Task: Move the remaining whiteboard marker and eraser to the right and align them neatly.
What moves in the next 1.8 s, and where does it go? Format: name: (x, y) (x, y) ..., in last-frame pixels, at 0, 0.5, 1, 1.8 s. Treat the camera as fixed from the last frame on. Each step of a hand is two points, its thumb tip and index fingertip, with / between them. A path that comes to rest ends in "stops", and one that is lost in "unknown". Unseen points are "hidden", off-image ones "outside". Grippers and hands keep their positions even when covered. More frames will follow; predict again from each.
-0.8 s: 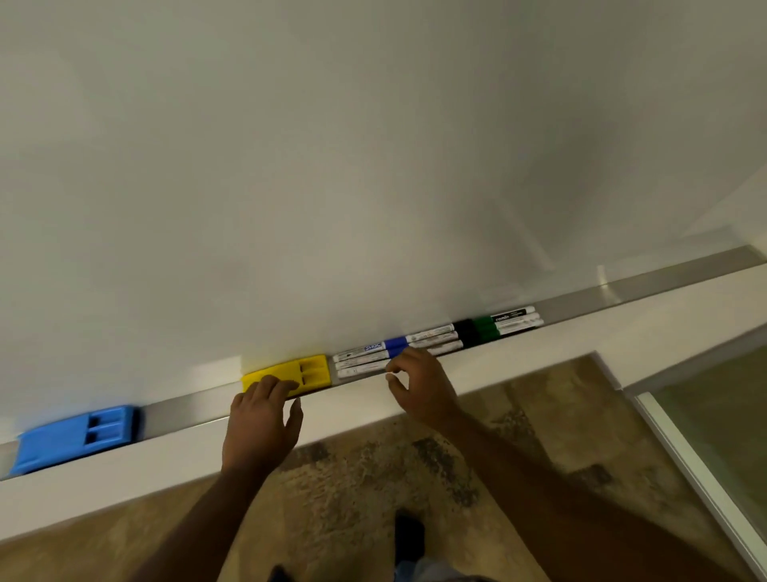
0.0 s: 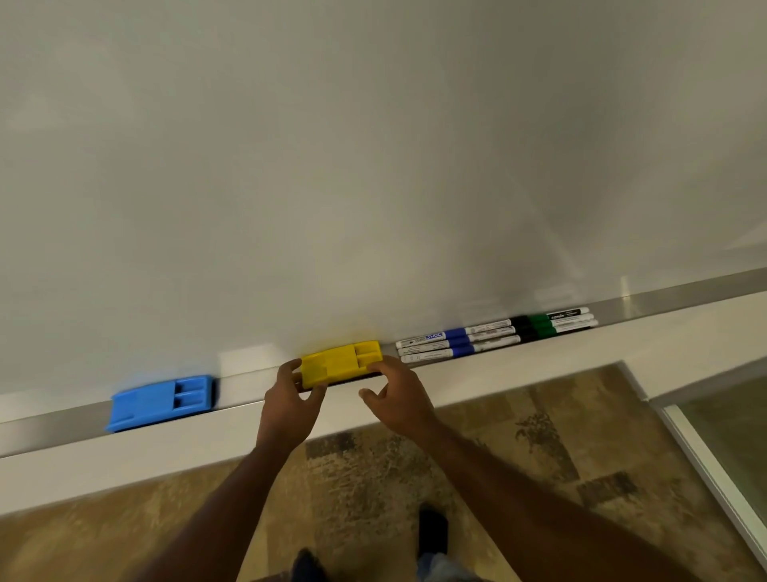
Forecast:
yellow whiteboard eraser: (340, 364) (358, 360) (364, 357) (364, 357)
blue whiteboard eraser: (162, 402) (162, 402) (164, 397) (205, 391)
left hand: (325, 382)/(300, 361) (340, 379)/(319, 359) (209, 388)/(204, 379) (170, 399)/(149, 396)
right hand: (359, 389)/(368, 365) (376, 388)/(383, 363) (298, 396)/(299, 382) (197, 424)/(225, 385)

